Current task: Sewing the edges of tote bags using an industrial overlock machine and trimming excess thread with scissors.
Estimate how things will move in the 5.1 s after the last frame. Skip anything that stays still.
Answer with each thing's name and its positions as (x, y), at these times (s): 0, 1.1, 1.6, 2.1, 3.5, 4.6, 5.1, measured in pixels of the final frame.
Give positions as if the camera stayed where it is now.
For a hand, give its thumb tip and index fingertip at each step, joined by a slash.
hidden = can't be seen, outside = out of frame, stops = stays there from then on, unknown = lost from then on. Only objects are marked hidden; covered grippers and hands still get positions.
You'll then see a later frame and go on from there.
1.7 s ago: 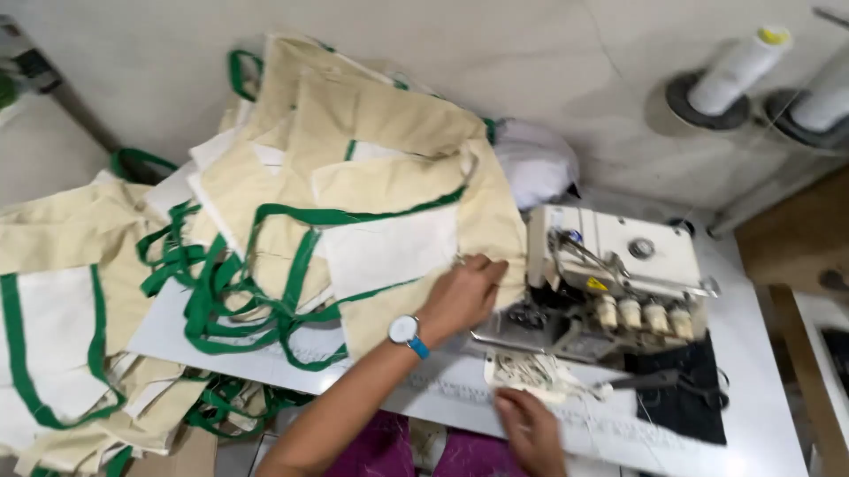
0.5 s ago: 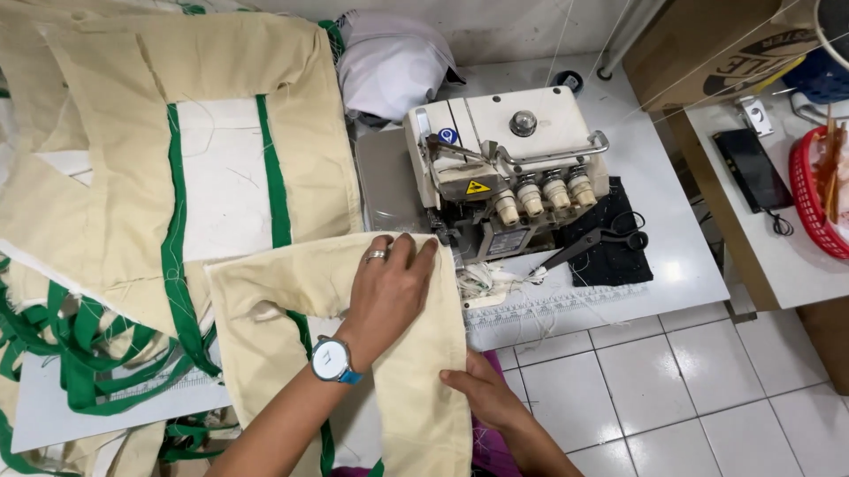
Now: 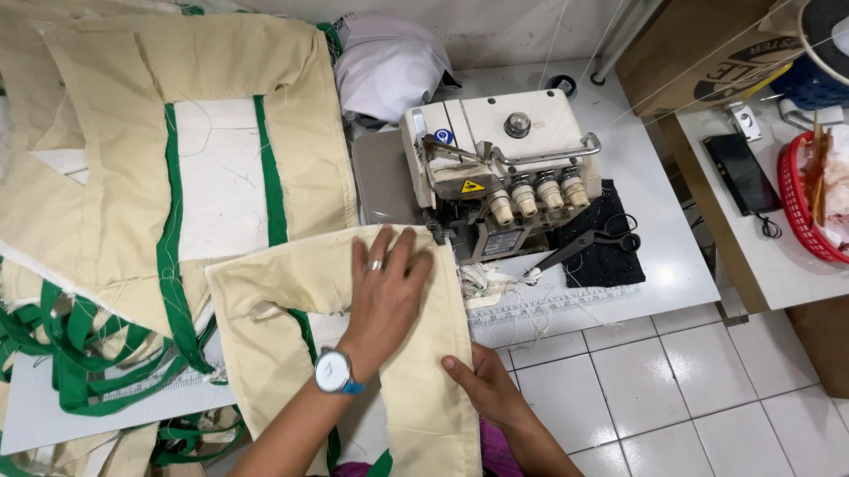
cream tote bag with green handles: (342, 347) (335, 327) (345, 327) (347, 330) (340, 339) (349, 332) (336, 322)
left hand: (406, 276)/(427, 250) (391, 284)/(422, 232) unknown
right hand: (443, 358)/(431, 345) (439, 336)/(437, 343) (472, 305)/(453, 313) (471, 308)/(455, 327) (463, 310)/(448, 304) (446, 345)/(440, 345) (447, 356)/(435, 342)

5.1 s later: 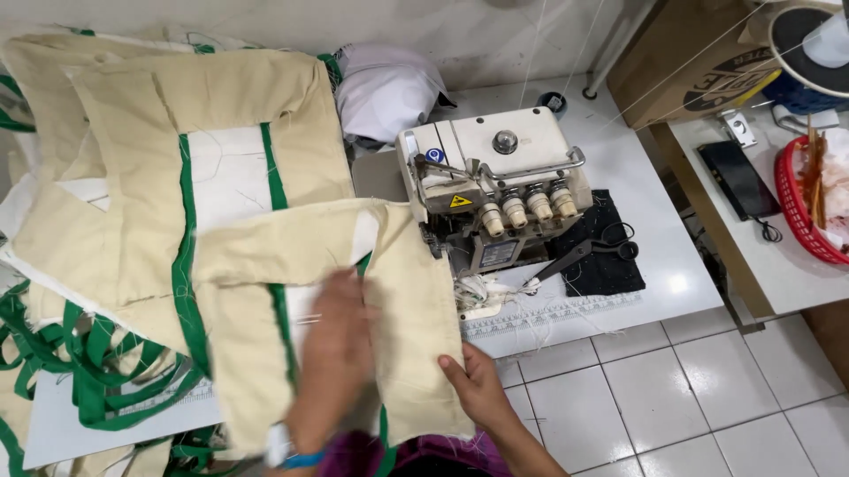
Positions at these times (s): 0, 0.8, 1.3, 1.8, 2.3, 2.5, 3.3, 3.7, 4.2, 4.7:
cream tote bag with green handles: (332, 325) (330, 275) (316, 234) (309, 224) (277, 229) (279, 231) (286, 256) (278, 267) outside outside
black scissors: (588, 248) (588, 248) (588, 248) (588, 248) (585, 259) (585, 258) (498, 294) (511, 300) hidden hidden
left hand: (358, 311)/(341, 277) (411, 247)/(410, 228) (400, 191)/(392, 186) (432, 264)/(406, 227) (399, 225)/(375, 184) (371, 223)/(364, 193) (360, 269)/(349, 267) (323, 294)/(320, 289) outside outside
right hand: (440, 357)/(430, 345) (444, 335)/(437, 323) (432, 298)/(428, 311) (447, 294)/(435, 307) (564, 272)/(548, 260) (566, 270)/(553, 261) (425, 271)/(446, 263) (449, 297)/(461, 272) (507, 294)/(498, 283) (541, 274)/(531, 261)

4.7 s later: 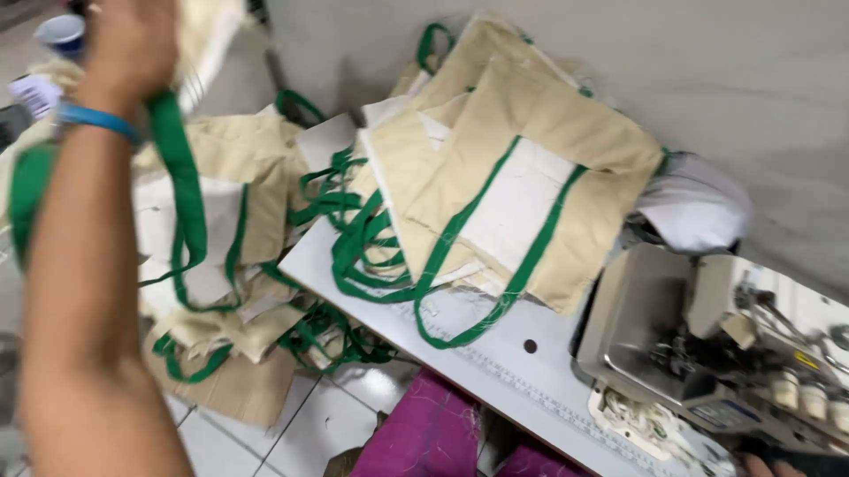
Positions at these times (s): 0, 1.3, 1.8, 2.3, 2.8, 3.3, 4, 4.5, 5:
cream tote bag with green handles: (192, 46) (287, 193) hidden hidden hidden hidden hidden hidden hidden
cream tote bag with green handles: (517, 199) (500, 222) (538, 277) (594, 358) (553, 386) (547, 371) (558, 365) (562, 348) (570, 311)
left hand: (274, 100)/(260, 64) (393, 166)/(387, 155) unknown
right hand: (727, 465)/(723, 444) outside outside (671, 437)/(634, 355) (587, 456)/(571, 429) (582, 466)/(567, 443) (615, 471)/(595, 449) (627, 454)/(608, 442) (640, 448)/(614, 431)

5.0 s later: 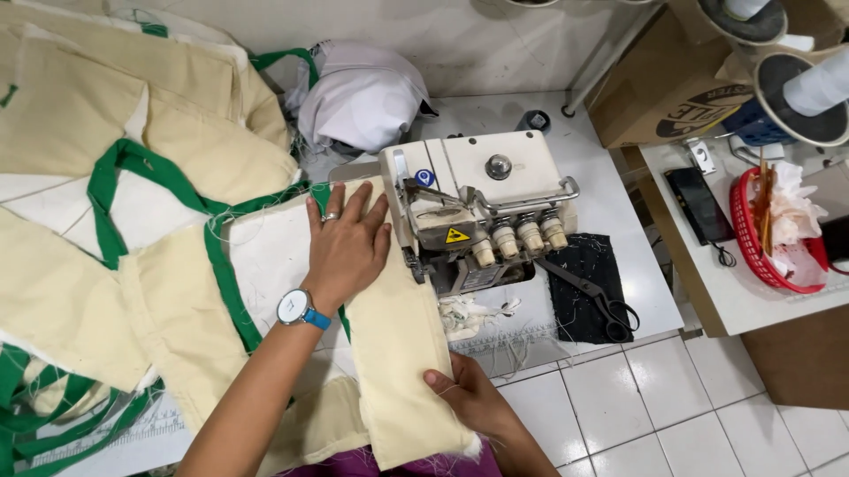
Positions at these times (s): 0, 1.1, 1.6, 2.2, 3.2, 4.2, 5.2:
cream tote bag with green handles: (292, 298) (286, 267) (268, 239) (247, 248) (292, 378) (294, 393) (329, 340)
left hand: (386, 226)/(385, 199) (434, 358)/(431, 355) (406, 291)/(409, 289) (367, 257)/(371, 234) (402, 302)/(396, 272) (407, 311)/(405, 276) (376, 223)/(379, 196)
right hand: (424, 373)/(408, 365) (432, 358)/(426, 373) (421, 327)/(400, 339) (472, 340)/(478, 325) (412, 396)/(397, 377) (426, 400)/(405, 383) (423, 340)/(403, 325)

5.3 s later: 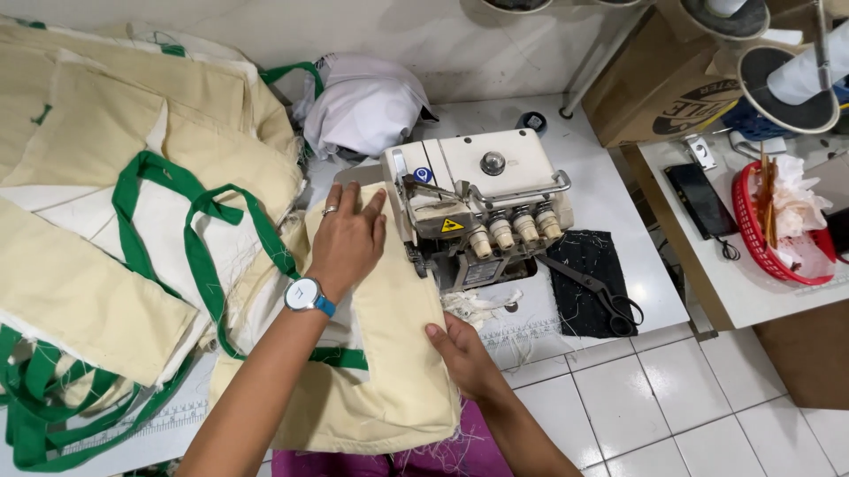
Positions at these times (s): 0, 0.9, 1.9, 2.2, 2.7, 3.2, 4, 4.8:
cream tote bag with green handles: (338, 329) (329, 301) (331, 275) (327, 261) (310, 238) (312, 252) (324, 346) (361, 370)
left hand: (380, 217)/(381, 191) (434, 325)/(423, 286) (417, 309)/(411, 290) (422, 303)/(405, 265) (415, 278)/(387, 224) (390, 246)/(381, 208) (393, 299)/(388, 282) (417, 302)/(408, 266)
right hand: (429, 327)/(411, 315) (433, 341)/(415, 327) (426, 326)/(417, 333) (428, 306)/(418, 322) (434, 337)/(425, 341) (317, 336)/(336, 337) (380, 413)/(366, 404) (435, 402)/(419, 385)

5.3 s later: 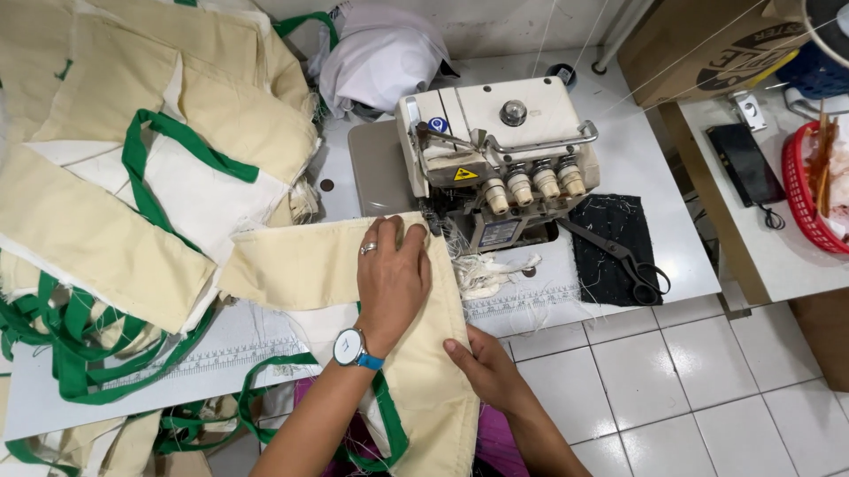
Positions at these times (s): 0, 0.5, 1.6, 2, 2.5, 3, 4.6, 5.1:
cream tote bag with green handles: (371, 325) (368, 324) (354, 261) (343, 234) (339, 224) (342, 213) (281, 260) (323, 236)
left hand: (416, 249)/(420, 232) (414, 259)/(421, 233) (397, 176)/(401, 152) (393, 141)/(398, 126) (444, 298)/(430, 267) (444, 275)/(425, 228) (318, 270)/(298, 225) (296, 224)/(307, 242)
right hand: (447, 341)/(431, 334) (446, 344)/(433, 339) (439, 301)/(425, 292) (433, 295)/(421, 281) (445, 319)/(432, 326) (440, 293)/(427, 292) unknown

